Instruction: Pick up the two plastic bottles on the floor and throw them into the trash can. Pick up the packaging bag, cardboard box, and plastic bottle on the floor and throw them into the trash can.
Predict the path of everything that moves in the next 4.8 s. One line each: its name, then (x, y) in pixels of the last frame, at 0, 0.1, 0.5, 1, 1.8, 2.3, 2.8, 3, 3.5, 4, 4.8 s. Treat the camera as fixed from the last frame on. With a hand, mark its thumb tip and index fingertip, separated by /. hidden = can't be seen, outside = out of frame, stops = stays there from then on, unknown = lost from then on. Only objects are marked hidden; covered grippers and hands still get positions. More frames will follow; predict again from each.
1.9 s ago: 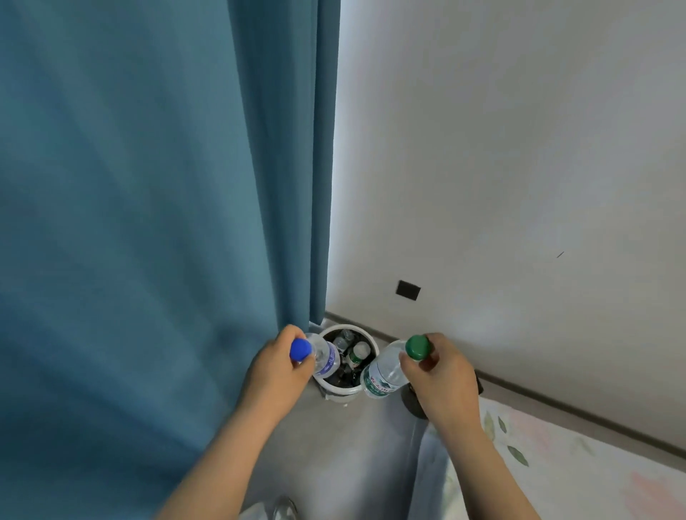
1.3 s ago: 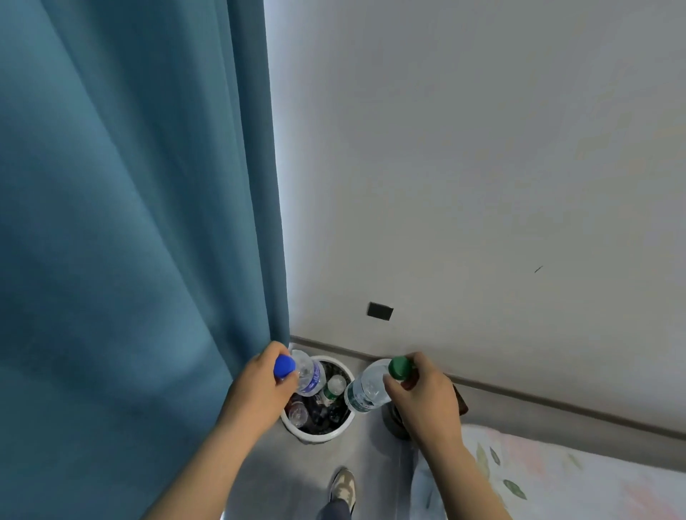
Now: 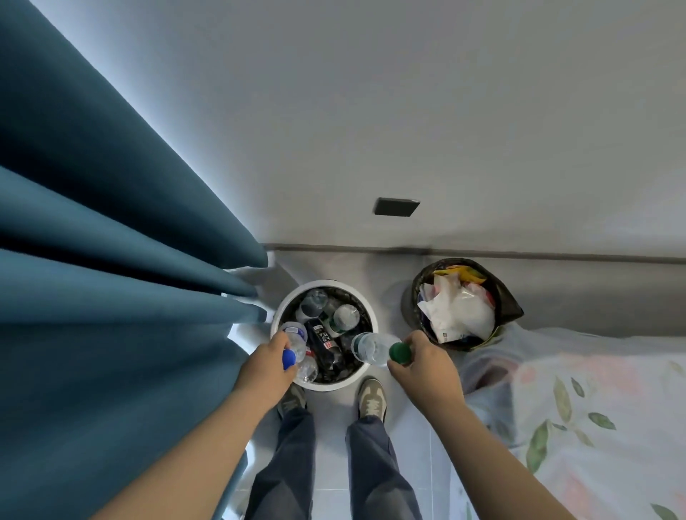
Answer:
clear bottle with green label and cap: (376, 348) (368, 345) (336, 333) (326, 329) (329, 340) (339, 338) (367, 377) (367, 377) hidden hidden hidden
left hand: (291, 360)/(286, 346) (291, 356)/(287, 341) (292, 348)/(289, 334) (295, 354)/(287, 341) (295, 362)/(290, 352) (308, 357)/(303, 350) (359, 397)/(356, 379) (400, 475)/(401, 437) outside unknown
right hand: (389, 357)/(404, 346) (381, 356)/(394, 345) (351, 349)/(359, 336) (346, 349)/(353, 336) (349, 375)/(356, 359) (369, 368)/(377, 348) (437, 432)/(451, 398) outside outside unknown

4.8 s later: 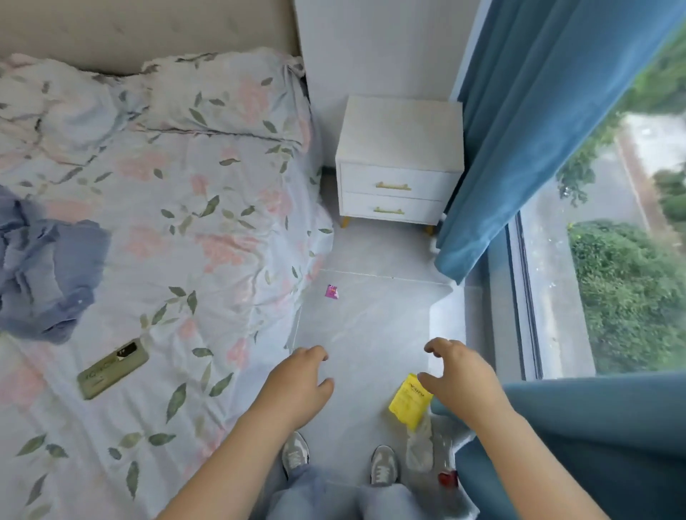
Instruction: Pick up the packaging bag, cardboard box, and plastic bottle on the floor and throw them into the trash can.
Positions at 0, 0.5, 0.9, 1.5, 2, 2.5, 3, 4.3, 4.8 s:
yellow WAITU packaging bag: (411, 401) (411, 401) (411, 401) (411, 401) (411, 401) (411, 401) (411, 401) (387, 374) (363, 353)
small purple packet: (332, 292) (332, 292) (332, 292) (332, 292) (332, 292) (334, 292) (354, 332) (358, 358) (347, 353)
white plastic tray: (419, 445) (419, 445) (419, 445) (419, 445) hidden hidden hidden (396, 409) (385, 390)
left hand: (331, 371)/(327, 349) (373, 385)/(374, 371) (388, 386)/(391, 378) (369, 370)/(371, 362) (332, 325)/(331, 316) (336, 311)/(333, 295) (353, 356)/(353, 334) (368, 390)/(382, 375) (356, 362)/(347, 341)
right hand: (420, 368)/(423, 342) (427, 406)/(432, 390) (421, 406)/(427, 393) (393, 383)/(396, 368) (367, 346)/(368, 334) (366, 343)/(368, 332) (381, 359)/(383, 347) (387, 400)/(393, 377) (382, 385)/(392, 367)

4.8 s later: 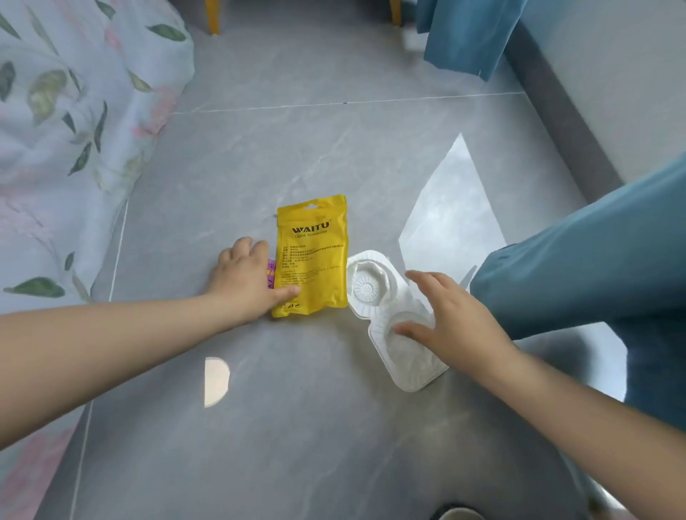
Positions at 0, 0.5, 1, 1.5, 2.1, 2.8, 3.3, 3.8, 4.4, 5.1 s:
clear bottle with red label and yellow cap: outside outside outside outside outside (564, 496) (457, 362) (410, 35) hidden hidden
yellow WAITU packaging bag: (312, 256) (319, 259) (392, 240) (424, 312) (458, 357) (405, 334) (344, 278) (277, 103) hidden hidden
small purple packet: (271, 274) (298, 258) (330, 238) (386, 284) (429, 315) (366, 300) (300, 262) (208, 83) hidden hidden
white plastic tray: (393, 319) (393, 319) (393, 319) (393, 319) (434, 373) (367, 358) (301, 325) (218, 121) hidden hidden
left hand: (300, 288)/(264, 246) (308, 293)/(281, 263) (351, 266)/(339, 238) (404, 323)/(390, 272) (441, 364)/(427, 254) (382, 340)/(345, 262) (323, 297)/(313, 281) (239, 92)/(225, 100) unknown
right hand: (390, 320)/(403, 266) (394, 312)/(410, 255) (436, 314)/(459, 255) (500, 392)/(517, 327) (564, 463)/(588, 403) (492, 423)/(505, 380) (408, 304)/(435, 262) (383, 64)/(427, 45) unknown

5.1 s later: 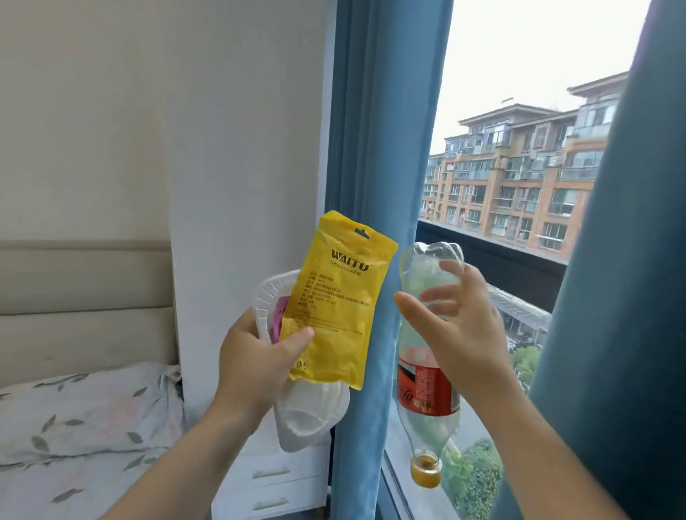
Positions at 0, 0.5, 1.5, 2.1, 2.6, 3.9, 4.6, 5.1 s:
clear bottle with red label and yellow cap: (429, 367) (431, 284) hidden hidden hidden hidden hidden hidden
yellow WAITU packaging bag: (338, 300) (394, 215) hidden hidden hidden hidden hidden hidden
small purple packet: (281, 318) (327, 228) hidden hidden hidden hidden hidden hidden
white plastic tray: (303, 365) (330, 272) hidden hidden hidden hidden hidden hidden
left hand: (311, 331)/(305, 319) (367, 251)/(358, 230) unknown
right hand: (399, 295)/(437, 258) (427, 205)/(495, 167) unknown

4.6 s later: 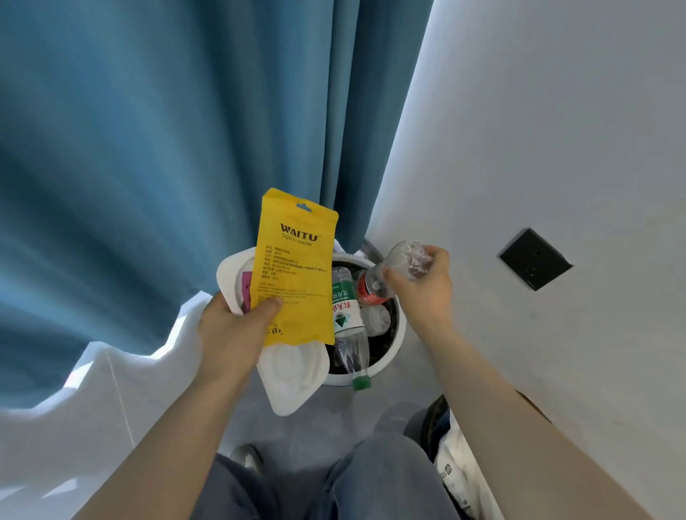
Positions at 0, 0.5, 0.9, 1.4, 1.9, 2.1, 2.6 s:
clear bottle with red label and yellow cap: (388, 276) (377, 288) stops
yellow WAITU packaging bag: (294, 268) (297, 270) (339, 269) (615, 389) outside outside (561, 446)
small purple packet: (247, 289) (254, 288) (286, 287) (502, 380) (680, 452) (644, 456) (516, 431)
white plastic tray: (279, 338) (282, 332) (315, 344) (542, 509) outside outside (534, 487)
left hand: (277, 291)/(269, 279) (282, 288)/(270, 276) (320, 294)/(308, 278) (556, 428)/(553, 389) (615, 461)/(581, 411) (587, 448)/(560, 405) (521, 413)/(508, 388)
right hand: (390, 270)/(420, 250) (371, 293)/(395, 271) (426, 302)/(449, 282) (620, 437)/(589, 362) outside outside (557, 462)/(556, 450)

